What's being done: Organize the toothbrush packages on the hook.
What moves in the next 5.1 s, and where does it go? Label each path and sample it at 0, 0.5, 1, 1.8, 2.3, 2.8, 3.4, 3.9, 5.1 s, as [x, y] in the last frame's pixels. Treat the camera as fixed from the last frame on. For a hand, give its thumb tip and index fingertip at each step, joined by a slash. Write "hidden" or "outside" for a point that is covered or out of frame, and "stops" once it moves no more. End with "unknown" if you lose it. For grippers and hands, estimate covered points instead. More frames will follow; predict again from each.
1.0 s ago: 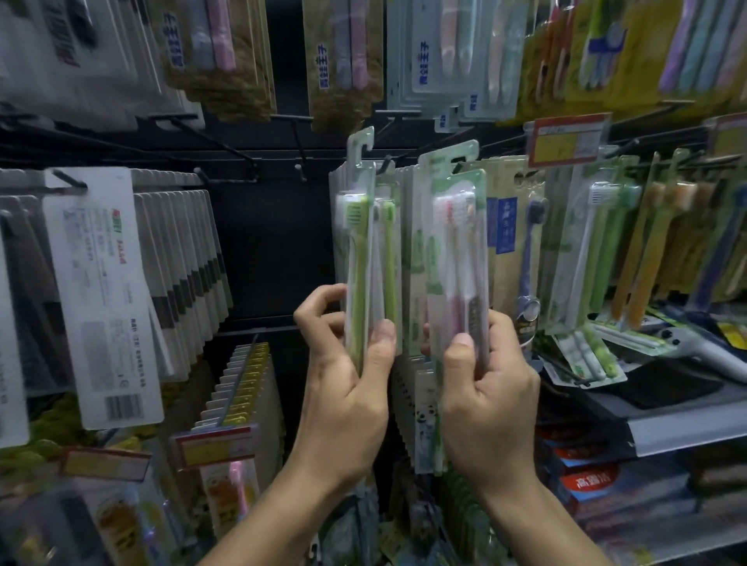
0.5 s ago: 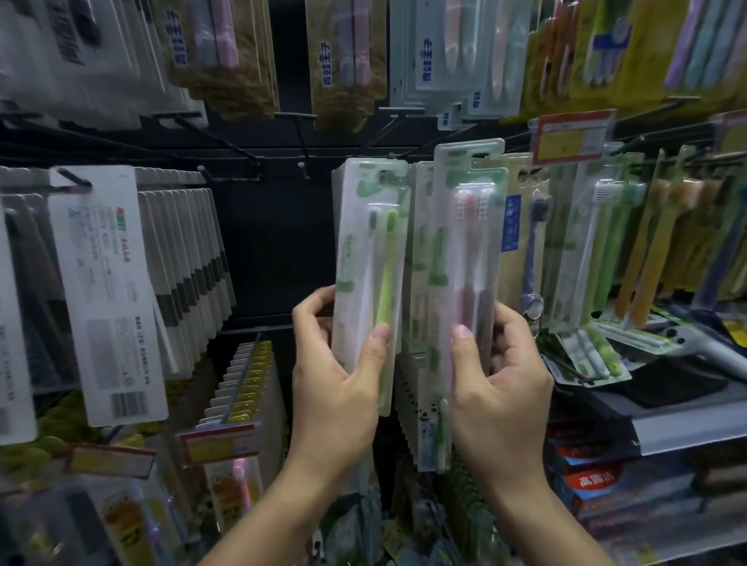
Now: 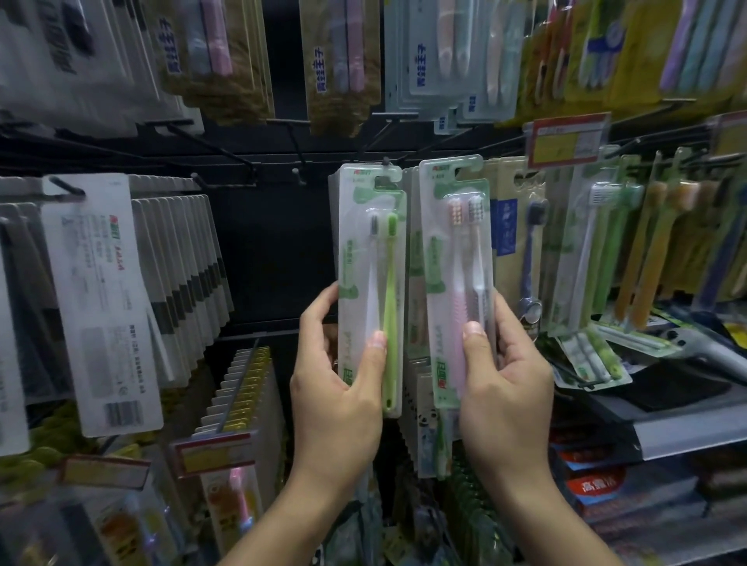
green and white toothbrush twin pack: [371, 289] [374, 276] [378, 273] [369, 269] [372, 268] [371, 283] stops
pink and gray toothbrush twin pack: [459, 280] [457, 275] [449, 282] [443, 270] [438, 267] [440, 264] [440, 264] hidden hidden
blue and white toothbrush twin pack: [9, 350] [9, 350] [9, 350] [9, 350] [9, 350] [9, 350] [9, 350] [9, 350] outside
left hand: [379, 330]/[344, 281] [389, 326]/[343, 270] [390, 308]/[343, 251] [375, 307]/[343, 270] [376, 315]/[337, 276] [344, 318]/[320, 285] [216, 331]/[202, 319] [39, 362]/[12, 354] [13, 366]/outside
right hand: [476, 322]/[489, 284] [475, 307]/[481, 273] [471, 310]/[468, 280] [461, 299]/[464, 285] [448, 308]/[478, 288] [431, 322]/[447, 305] [296, 349]/[299, 340] [138, 393]/[173, 339] [115, 369]/[107, 350]

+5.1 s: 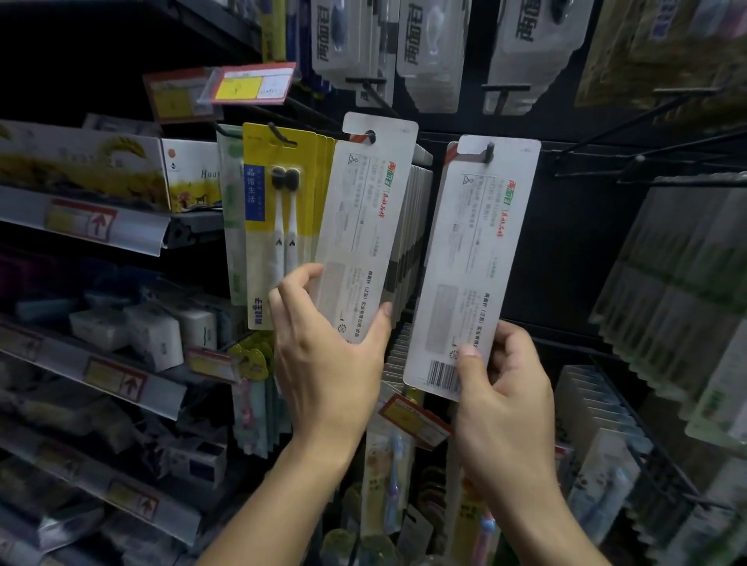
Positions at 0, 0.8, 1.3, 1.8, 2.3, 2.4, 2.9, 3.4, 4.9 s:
blue and white toothbrush twin pack: [360, 233] [376, 228] [361, 216] [394, 219] [366, 227] [358, 230] [355, 233] [354, 253] [362, 259]
black and white toothbrush twin pack: [473, 266] [476, 258] [484, 291] [512, 288] [545, 284] [552, 282] [532, 267] [500, 272] [466, 275]
left hand: [386, 305]/[321, 273] [404, 311]/[331, 248] [377, 295]/[348, 243] [404, 305]/[382, 276] [386, 294]/[360, 278] [374, 293]/[336, 263] [355, 295]/[315, 258] [350, 298]/[313, 259] [360, 293]/[328, 258]
right hand: [466, 338]/[467, 318] [466, 345]/[466, 326] [481, 347]/[481, 333] [510, 355]/[462, 330] [531, 347]/[501, 331] [536, 344]/[505, 331] [488, 356]/[487, 329] [475, 357]/[486, 314] [454, 337]/[475, 303]

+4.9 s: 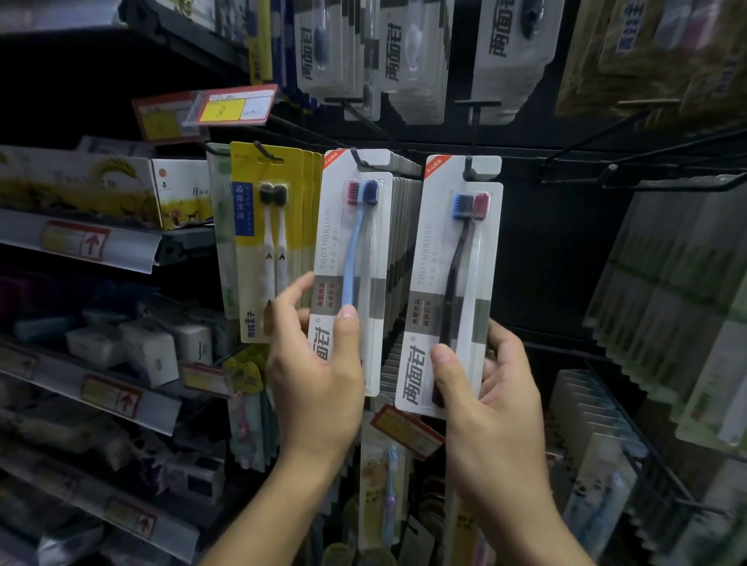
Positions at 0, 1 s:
blue and white toothbrush twin pack: [349, 271] [344, 250]
right hand: [440, 346]/[461, 312] [451, 322]/[461, 317]

